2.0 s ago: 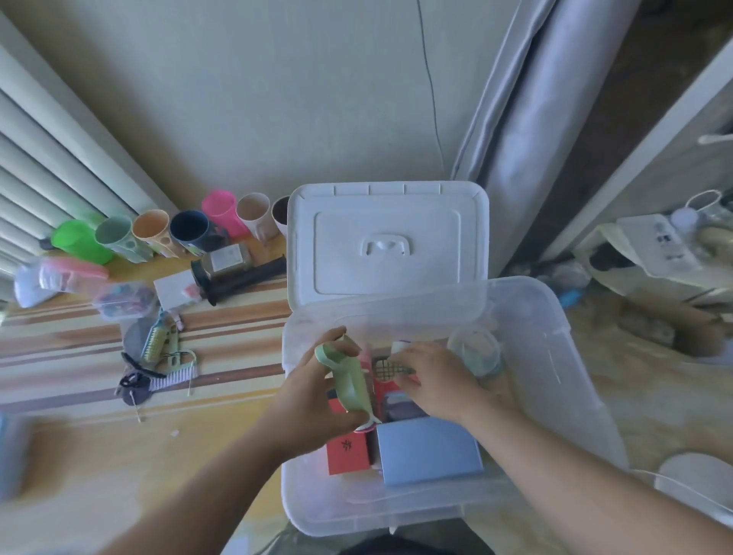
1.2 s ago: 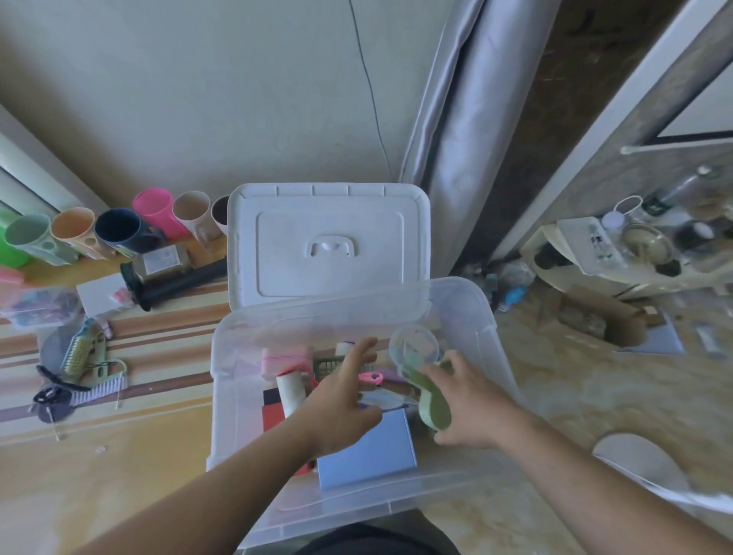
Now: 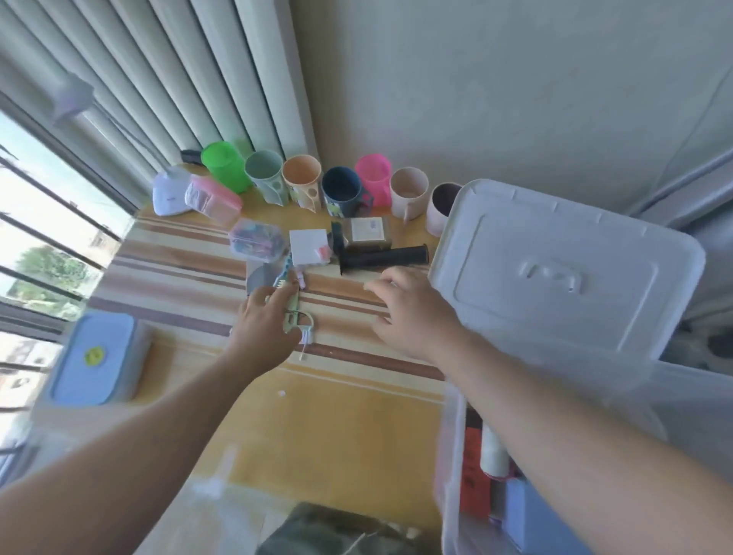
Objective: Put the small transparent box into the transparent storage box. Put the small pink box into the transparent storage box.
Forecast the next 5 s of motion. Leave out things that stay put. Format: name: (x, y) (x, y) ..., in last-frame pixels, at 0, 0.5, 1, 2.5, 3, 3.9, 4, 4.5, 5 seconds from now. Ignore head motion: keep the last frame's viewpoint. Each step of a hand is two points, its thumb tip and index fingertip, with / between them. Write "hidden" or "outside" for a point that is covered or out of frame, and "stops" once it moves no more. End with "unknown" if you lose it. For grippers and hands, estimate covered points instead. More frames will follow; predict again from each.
black clip: hidden (261, 332) (242, 346) (561, 413) (569, 450) (629, 447) (624, 452) hidden hidden
green brush with white bristles: (300, 325) (300, 325) (277, 372) (583, 440) (620, 435) (620, 435) (620, 435) hidden hidden
dark round disc: (250, 358) (250, 358) (250, 358) (250, 358) (250, 358) (250, 358) (250, 358) (250, 358) (234, 365)
left hand: (293, 332)/(292, 292) (255, 338)/(259, 318) (236, 351)/(244, 334) (565, 432)/(588, 381) (565, 464)/(588, 418) (531, 479)/(536, 427) (535, 479)/(542, 422) (443, 392)/(443, 354) (237, 384)/(238, 344)
right hand: (380, 312)/(369, 284) (307, 339)/(293, 310) (314, 340)/(292, 330) (638, 467)/(637, 455) (620, 477)/(609, 432) (644, 462)/(644, 450) (625, 461)/(628, 444) (476, 412)/(471, 365) (312, 344)/(303, 322)

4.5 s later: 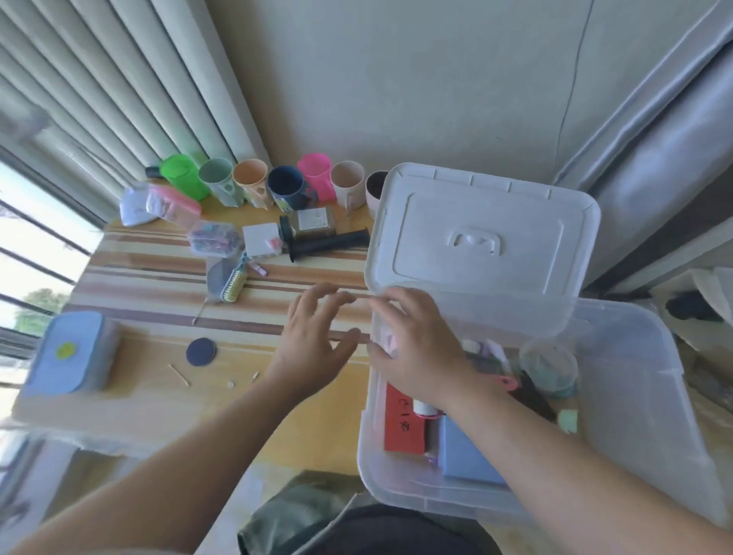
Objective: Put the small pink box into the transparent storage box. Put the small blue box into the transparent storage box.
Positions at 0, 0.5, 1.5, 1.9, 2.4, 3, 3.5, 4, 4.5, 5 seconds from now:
dark round disc: (202, 351) (199, 351) (214, 299) (314, 281) (451, 375) (490, 394) (522, 400) (543, 352) (551, 353) (544, 350)
blue scrub brush with yellow bristles: (236, 278) (236, 278) (230, 296) (447, 267) (515, 375) (531, 379) stops
left hand: (353, 334)/(350, 301) (196, 363)/(197, 329) (215, 304)/(209, 273) (319, 295)/(322, 257) (468, 396)/(475, 354) (513, 401)/(510, 376) (534, 390)/(529, 384) (450, 403)/(452, 397) (437, 390)/(454, 368) (273, 307)/(273, 281)
right hand: (372, 341)/(370, 305) (256, 318)/(250, 301) (234, 300)/(222, 279) (483, 211)/(459, 199) (508, 379)/(493, 358) (509, 419)/(500, 379) (522, 425)/(533, 387) (537, 362)/(553, 346) (548, 372)/(562, 346) (355, 299)/(347, 274)

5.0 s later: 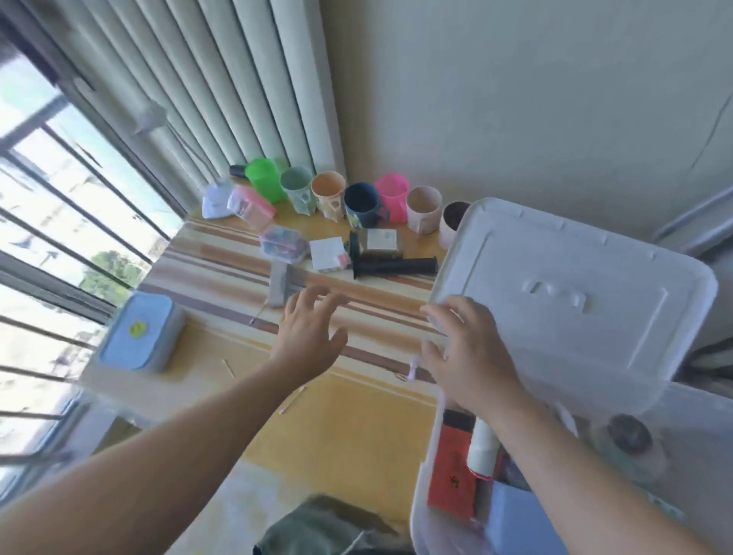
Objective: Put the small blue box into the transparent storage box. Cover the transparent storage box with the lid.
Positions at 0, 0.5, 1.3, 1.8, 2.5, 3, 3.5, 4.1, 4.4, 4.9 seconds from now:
flat beige rectangular case: (277, 284) (280, 276) (285, 309) (280, 283) (511, 379) (530, 413) (518, 414) (560, 479) (572, 500) (545, 501)
white honeycomb holder: (328, 254) (328, 254) (318, 255) (315, 263) (645, 469) (468, 497) (458, 498) (465, 504) stops
left hand: (341, 330)/(345, 303) (283, 286)/(275, 264) (277, 335)/(285, 296) (263, 304)/(269, 263) (475, 405)/(511, 358) (500, 444)/(536, 392) (491, 444)/(520, 390) (528, 464)/(557, 466) (543, 477)/(555, 473) (556, 549)/(528, 495)
right hand: (431, 342)/(426, 313) (320, 302)/(320, 284) (337, 267)/(319, 229) (303, 283)/(324, 239) (631, 515)/(660, 451) (478, 531)/(469, 455) (498, 490)/(472, 473) (577, 493)/(569, 449) (588, 525)/(582, 472) (575, 511)/(554, 469)

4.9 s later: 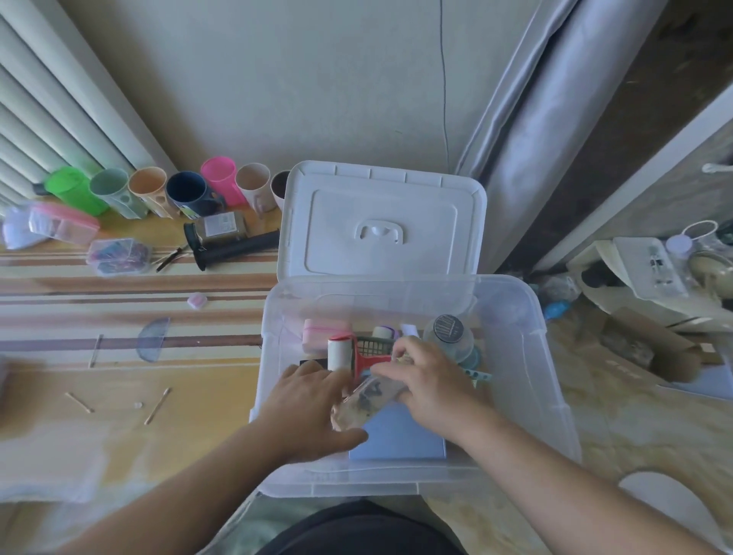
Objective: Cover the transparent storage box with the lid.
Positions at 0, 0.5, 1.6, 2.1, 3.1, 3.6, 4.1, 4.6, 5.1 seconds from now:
flat beige rectangular case: (370, 399) (305, 384) hidden hidden (299, 412) stops
small pink piece: (197, 300) (197, 300) (197, 300) (195, 298) (342, 347) (325, 429) stops
small transparent box of clips: (118, 255) (118, 255) (118, 255) (128, 255) (233, 325) (305, 370) (339, 374) (357, 396) (376, 332)
left hand: (364, 428)/(349, 398) (301, 446)/(313, 437) (113, 360)/(124, 348) (118, 272)/(118, 227) (222, 365)/(220, 288) (299, 414)/(296, 333) (338, 394)/(331, 351) (348, 354)/(370, 421) (336, 395)/(347, 364)
right hand: (398, 398)/(374, 372) (324, 365)/(291, 376) (139, 352)/(134, 328) (190, 300)/(193, 292) (334, 354)/(322, 325) (327, 442)/(335, 422) (363, 427)/(365, 337) (358, 429)/(356, 351) (381, 353)/(376, 306)

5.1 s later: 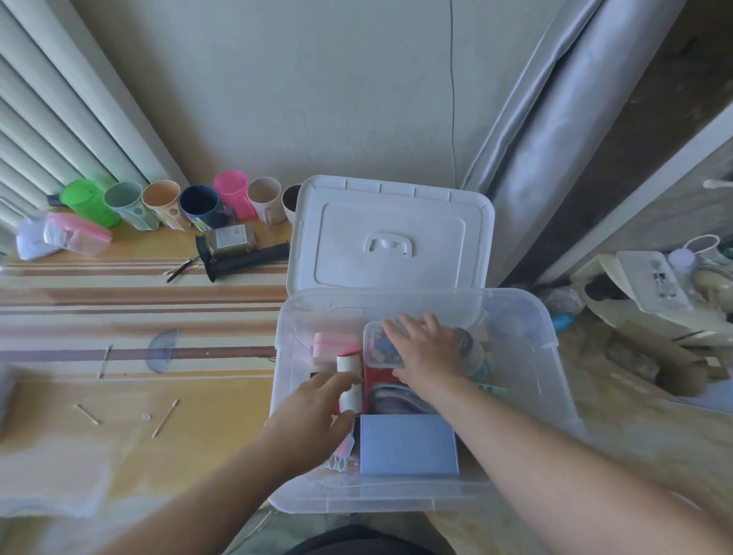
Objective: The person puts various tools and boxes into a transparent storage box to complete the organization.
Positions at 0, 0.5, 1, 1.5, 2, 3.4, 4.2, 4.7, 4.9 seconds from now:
black handlebar grip: (249, 260) (249, 260) (249, 260) (249, 258) (267, 285) (435, 399) stops
black pen: (181, 269) (181, 269) (181, 269) (181, 269) (190, 257) (335, 329) (388, 379) (419, 410) (427, 422)
cotton swab: (170, 268) (170, 268) (170, 268) (170, 268) hidden (355, 354) (401, 413) (404, 468) (404, 468)
left hand: (350, 408)/(361, 377) (334, 418)/(348, 370) (197, 318)/(194, 279) (147, 289)/(153, 260) (173, 269)/(172, 270) (334, 353)/(348, 356) (391, 397)/(389, 410) (404, 415)/(395, 433) (424, 404)/(418, 430)
right hand: (392, 366)/(387, 318) (383, 367)/(387, 326) (250, 299)/(243, 270) (235, 274)/(228, 254) (241, 286)/(236, 274) (407, 411)/(408, 378) (425, 411)/(416, 417) (417, 416)/(406, 385) (424, 424)/(420, 421)

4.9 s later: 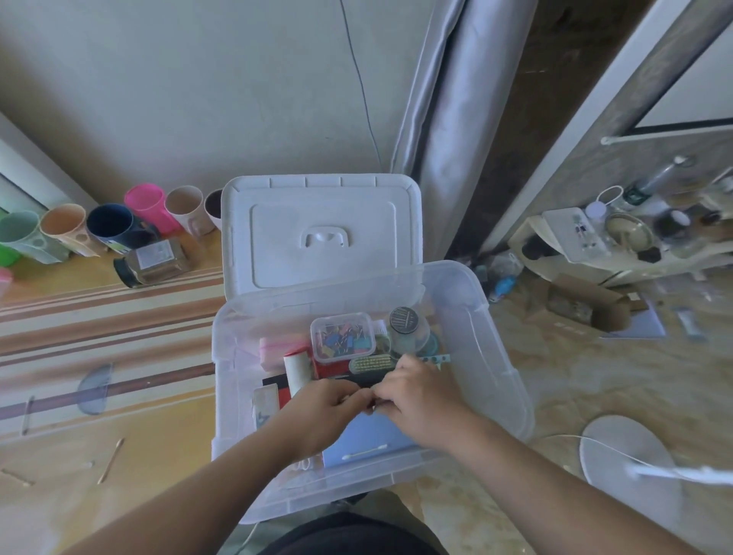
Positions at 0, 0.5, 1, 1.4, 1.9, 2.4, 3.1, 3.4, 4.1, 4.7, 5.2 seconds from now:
black pen: (373, 403) (421, 347) (422, 350) (420, 351) (413, 348) stops
clear protractor: (94, 389) (94, 389) (94, 389) (94, 389) (94, 389) (94, 389) (94, 390) (92, 394) (105, 401) hidden hidden
cotton swab: (110, 461) (110, 461) (110, 461) (110, 461) (110, 461) (106, 469) (87, 416) (80, 395) (109, 389) (255, 333) (382, 396)
cotton swab: (26, 415) (26, 415) (26, 415) (26, 415) (26, 415) (26, 415) (30, 403) (40, 415) (37, 441) (144, 341) (328, 374)
left hand: (370, 386)/(369, 413) (356, 378)/(377, 395) (392, 400)/(395, 368) (305, 401)/(315, 374) (62, 452)/(68, 430) (5, 485)/(18, 463) (25, 416)/(17, 415) (15, 424)/(21, 427) (21, 454)/(26, 456) (133, 355)/(133, 360) (316, 386)/(319, 387)
right hand: (376, 405)/(373, 403) (426, 360)/(428, 349) (397, 403)/(394, 401) (402, 378)/(409, 363) (82, 447)/(96, 423) (101, 447)/(103, 443) (90, 393)/(96, 394) (81, 389)/(85, 384) (98, 398)/(104, 387) (240, 355)/(246, 361) (393, 409)/(409, 408)

